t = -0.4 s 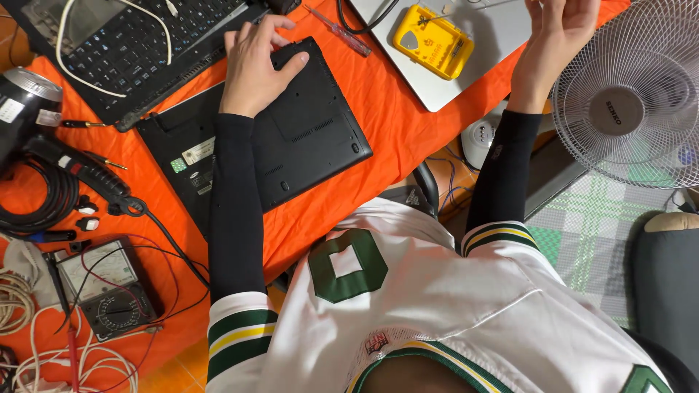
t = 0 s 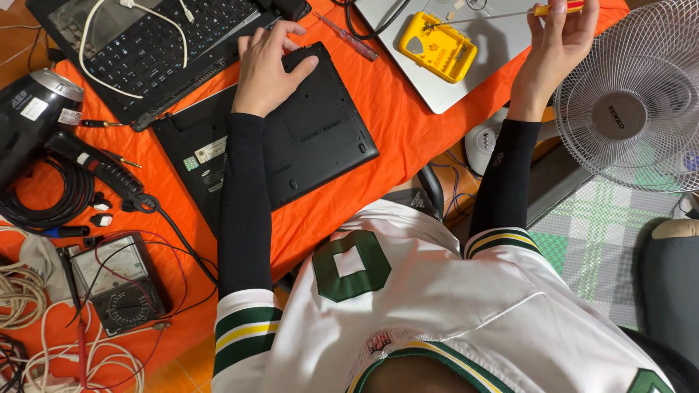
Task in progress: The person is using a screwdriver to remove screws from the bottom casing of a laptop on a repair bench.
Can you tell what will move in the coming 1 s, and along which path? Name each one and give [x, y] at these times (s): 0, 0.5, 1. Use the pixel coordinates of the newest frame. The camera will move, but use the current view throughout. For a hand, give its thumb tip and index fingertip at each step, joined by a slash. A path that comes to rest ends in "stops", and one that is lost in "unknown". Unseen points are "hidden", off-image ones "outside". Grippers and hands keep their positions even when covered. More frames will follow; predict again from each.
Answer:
long screwdriver with yellow and red handle: [516, 14] [527, 15] [530, 11]
left hand: [314, 62]/[301, 33] [299, 74]/[285, 35] [297, 76]/[286, 50]
right hand: [563, 5]/outside [573, 9]/outside [578, 6]/outside

